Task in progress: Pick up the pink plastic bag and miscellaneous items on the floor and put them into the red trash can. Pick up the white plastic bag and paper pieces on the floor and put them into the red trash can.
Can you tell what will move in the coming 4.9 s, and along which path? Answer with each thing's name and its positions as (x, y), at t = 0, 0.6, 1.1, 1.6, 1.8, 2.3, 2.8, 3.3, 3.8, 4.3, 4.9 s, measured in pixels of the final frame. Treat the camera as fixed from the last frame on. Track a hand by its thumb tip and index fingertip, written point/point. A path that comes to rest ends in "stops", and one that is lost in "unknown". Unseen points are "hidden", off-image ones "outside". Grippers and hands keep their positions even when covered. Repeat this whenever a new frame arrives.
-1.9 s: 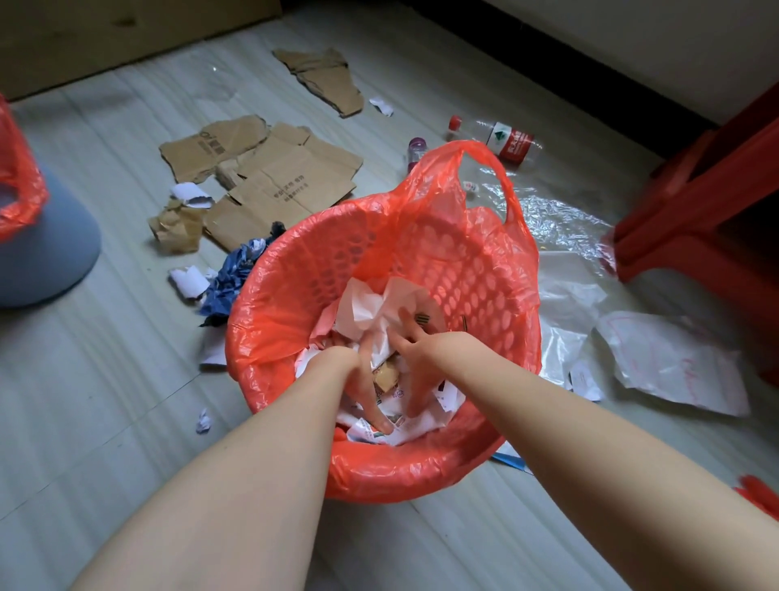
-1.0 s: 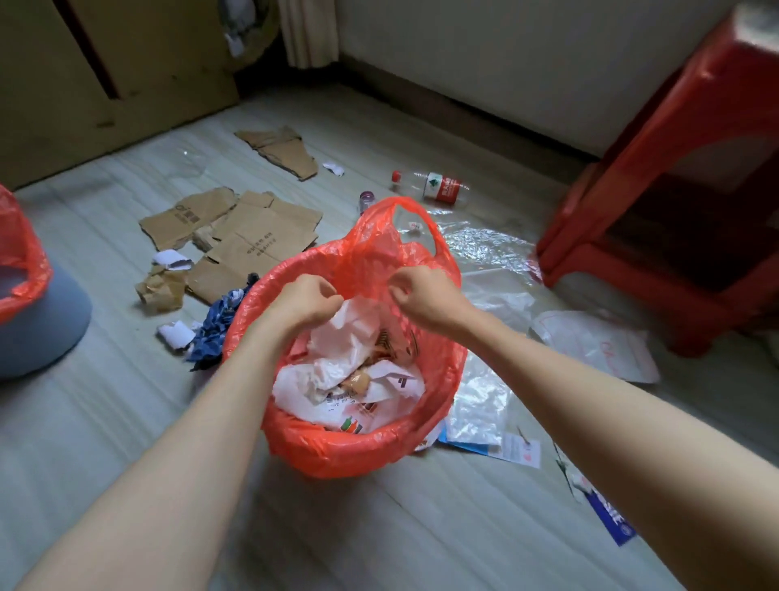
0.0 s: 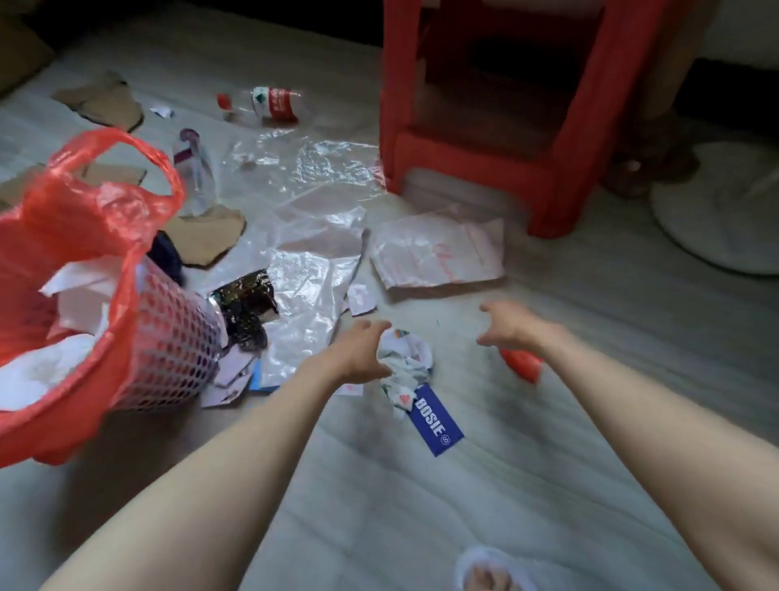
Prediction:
red plastic scrap: (521, 363) (486, 352) (438, 388) (407, 406) (407, 406) (359, 351) (335, 367) (324, 384) (367, 369) (387, 282) (362, 192)
dark blue BOSIE tag: (433, 420) (433, 420) (433, 420) (431, 437) (430, 436) (379, 376) (363, 392) (377, 373) (390, 352) (405, 331) (368, 252)
crumpled printed paper: (404, 363) (418, 366) (411, 386) (348, 410) (346, 408) (345, 412) (306, 390) (305, 378) (311, 380) (333, 334) (160, 120)
light blue and white tag: (270, 380) (270, 380) (270, 380) (270, 380) (270, 380) (264, 393) (221, 432) (220, 398) (222, 397) (239, 363) (205, 229)
translucent pinkish plastic bag: (310, 280) (310, 280) (310, 280) (310, 280) (310, 280) (310, 280) (310, 280) (303, 270) (307, 286) (322, 267) (267, 184)
left hand: (391, 369)/(388, 319) (413, 396)/(422, 331) (403, 399)/(396, 375) (346, 417)/(338, 402) (330, 415)/(328, 404) (326, 421)/(332, 404) (291, 398)/(296, 389) (286, 377)/(295, 367) (280, 389)/(299, 365) (313, 343)/(329, 325) (169, 160)/(166, 101)
right hand: (478, 339)/(483, 307) (487, 347)/(497, 347) (450, 390)/(453, 391) (423, 400)/(429, 383) (417, 398)/(425, 373) (359, 357)/(361, 340) (332, 364)/(352, 369) (331, 387)/(334, 369) (378, 370)/(379, 360) (390, 294)/(391, 286) (353, 205)/(352, 197)

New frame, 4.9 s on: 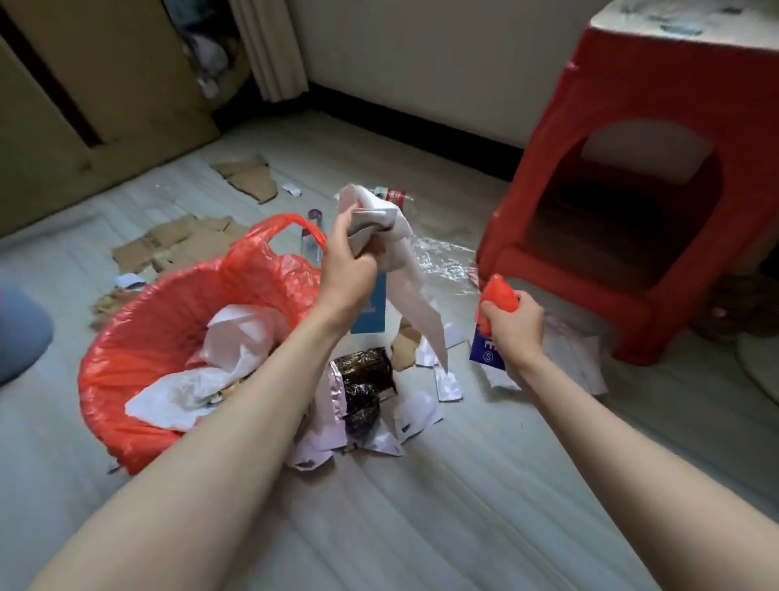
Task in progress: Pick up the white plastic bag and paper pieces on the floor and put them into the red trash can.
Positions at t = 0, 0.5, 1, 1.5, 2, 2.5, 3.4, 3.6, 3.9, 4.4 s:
red plastic scrap: (497, 299) (358, 164) (202, 271) (266, 245) (219, 248) (213, 286) (252, 351) stops
dark blue BOSIE tag: (488, 349) (346, 228) (178, 323) (237, 295) (200, 291) (206, 321) (210, 324) stops
crumpled printed paper: (369, 225) (60, 96) outside (223, 307) hidden hidden hidden hidden hidden hidden
light blue and white tag: (370, 307) (192, 226) (32, 340) (136, 383) hidden hidden hidden hidden hidden (196, 418)
translucent pinkish plastic bag: (408, 274) (252, 182) (164, 272) (208, 273) (218, 317) (195, 325) (236, 353) (246, 363) (253, 371) (240, 356)
left hand: (368, 254)/(384, 216) (104, 116)/(96, 111) outside (225, 321)/(225, 310) (247, 376)/(243, 361) (125, 299)/(134, 266) (241, 414)/(235, 353) (236, 420)/(243, 356) (245, 416)/(241, 360) (235, 380)/(237, 359)
right hand: (484, 307)/(487, 301) (343, 167)/(344, 172) (197, 283)/(179, 290) (260, 256)/(249, 262) (210, 258)/(205, 255) (208, 299)/(205, 288) (228, 382)/(224, 326) (260, 410)/(249, 338) (275, 404)/(259, 381) (247, 398)/(234, 340)

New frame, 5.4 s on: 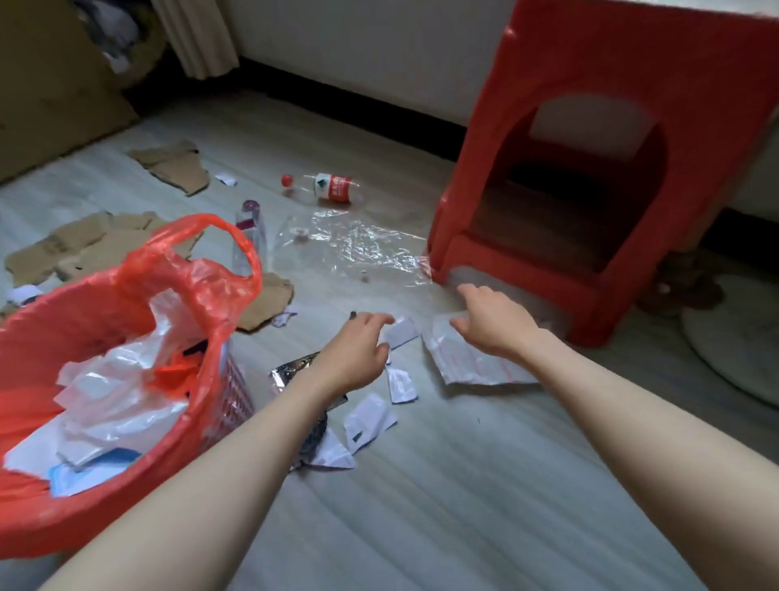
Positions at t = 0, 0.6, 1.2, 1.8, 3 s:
white plastic bag with pink lettering: (481, 353) (500, 365) (499, 364) (499, 365) (376, 267)
paper and cardboard scraps: (397, 347) (397, 347) (390, 356) (396, 356) (301, 249)
left hand: (382, 340)/(391, 315) (392, 388)/(376, 347) (406, 387)/(403, 338) (407, 382)/(405, 353) (260, 256)/(283, 233)
right hand: (453, 317)/(463, 295) (458, 383)/(477, 340) (454, 391)/(477, 342) (453, 389)/(476, 339) (366, 255)/(368, 272)

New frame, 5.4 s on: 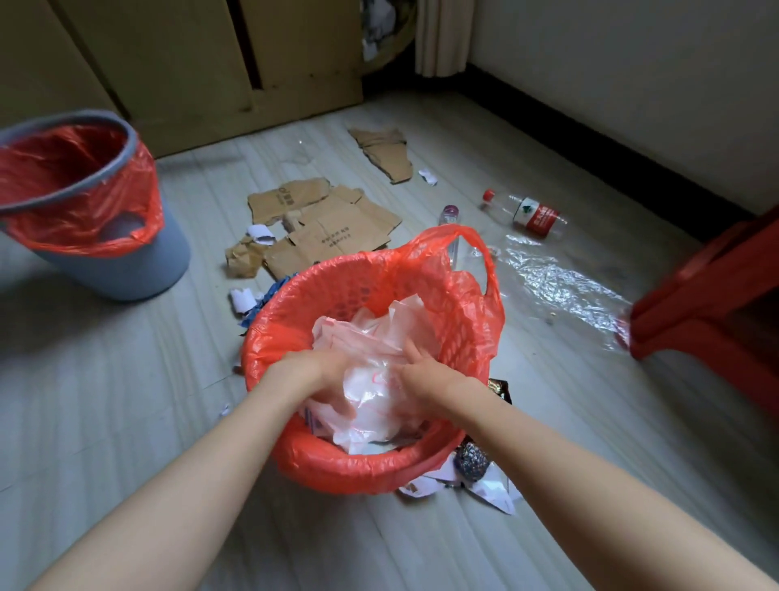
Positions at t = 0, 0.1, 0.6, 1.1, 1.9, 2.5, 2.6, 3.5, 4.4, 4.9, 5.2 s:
black foil wrapper: (499, 391) (499, 391) (499, 391) (499, 391) (499, 391) (499, 391) (499, 391) (503, 479) (590, 495) (615, 489) (620, 497)
white paper piece: (530, 479) (530, 479) (530, 479) (523, 471) (538, 456) (585, 432) (554, 436) (511, 453) (611, 549) stops
white paper scraps with dark wrapper: (463, 473) (463, 473) (463, 473) (475, 463) (453, 492) (459, 502) (456, 508) (456, 514) (480, 510) (497, 519) (516, 555)
left hand: (351, 416)/(357, 366) (352, 400)/(367, 355) (514, 319)/(540, 277) (492, 464)/(489, 414) (456, 476)/(478, 453) (467, 515)/(492, 471) (475, 515)/(495, 478) (484, 528)/(456, 452) (498, 541)/(478, 474) (502, 540)/(521, 505) (517, 566)/(517, 566)
right hand: (394, 384)/(392, 348) (396, 377)/(399, 352) (569, 307)/(553, 292) (537, 464)/(544, 432) (564, 454)/(557, 444) (606, 457)/(596, 457) (583, 449)/(574, 448) (501, 503)/(531, 464) (605, 513)/(605, 504) (614, 512)/(629, 509) (618, 519)/(632, 515)

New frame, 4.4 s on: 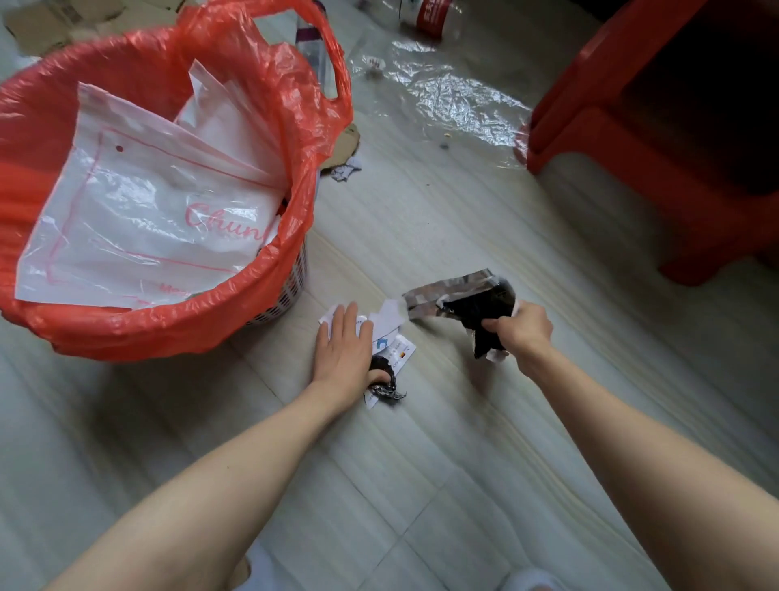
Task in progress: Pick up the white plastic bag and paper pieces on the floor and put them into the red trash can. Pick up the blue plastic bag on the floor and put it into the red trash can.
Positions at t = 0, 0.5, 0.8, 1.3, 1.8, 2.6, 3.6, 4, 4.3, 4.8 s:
red-lined mesh trash can: (158, 195) (158, 195) (158, 195) (158, 195) (158, 195) (158, 195) (302, 185) (381, 197) (381, 209) (381, 209)
black foil wrapper: (469, 307) (495, 296) (498, 303) (558, 192) outside (190, 173) (411, 201) stops
white paper piece: (497, 353) (502, 346) (504, 350) (611, 200) hidden hidden hidden hidden hidden hidden
white paper scraps with dark wrapper: (380, 350) (398, 354) (414, 378) (445, 293) (11, 57) (200, 257) (292, 202) stops
left hand: (391, 370)/(370, 317) (397, 369)/(414, 335) (408, 386)/(409, 386) (422, 293)/(453, 284) (6, 105)/(22, 35) (210, 240)/(203, 194) (200, 126)/(214, 121) (252, 123)/(265, 117) outside/(191, 17) unknown
right hand: (488, 323)/(489, 315) (498, 321)/(509, 314) (500, 326)/(511, 318) (531, 221)/(545, 219) (219, 36)/(236, 14) (245, 255)/(238, 206) (422, 181)/(455, 173) (449, 264)/(492, 279) (426, 209)/(459, 209) unknown

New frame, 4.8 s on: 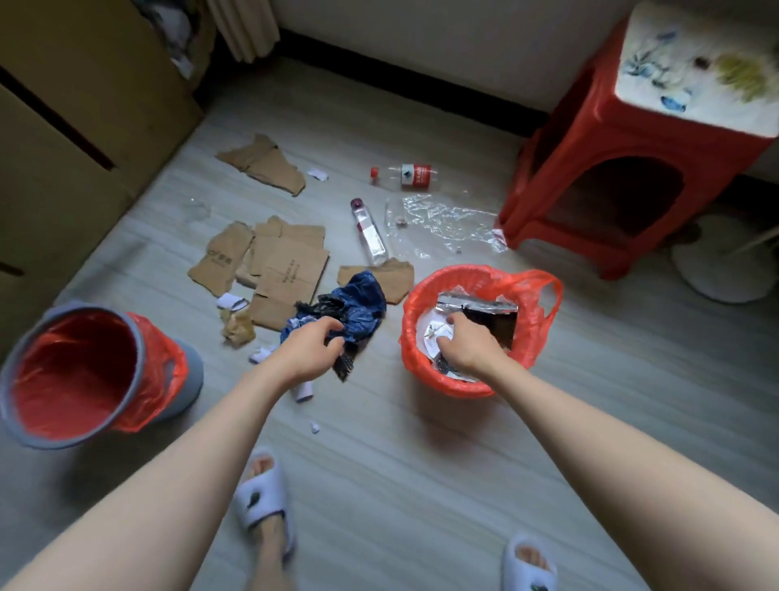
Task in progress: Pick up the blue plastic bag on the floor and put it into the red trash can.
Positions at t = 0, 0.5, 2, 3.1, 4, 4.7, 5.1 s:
blue plastic bag: (344, 310) (344, 310) (412, 248) (423, 357) (419, 354) (416, 351) (418, 347)
left hand: (342, 335)/(342, 321) (272, 319)/(283, 312) (353, 303)/(367, 292) (414, 371)/(427, 350) (407, 358)/(414, 340) (390, 360)/(409, 345) (393, 350)/(407, 345)
right hand: (440, 336)/(450, 321) (387, 335)/(406, 323) (397, 301)/(434, 287) (429, 371)/(446, 344) (404, 369)/(425, 356) (403, 377)/(414, 366) (401, 376)/(418, 363)

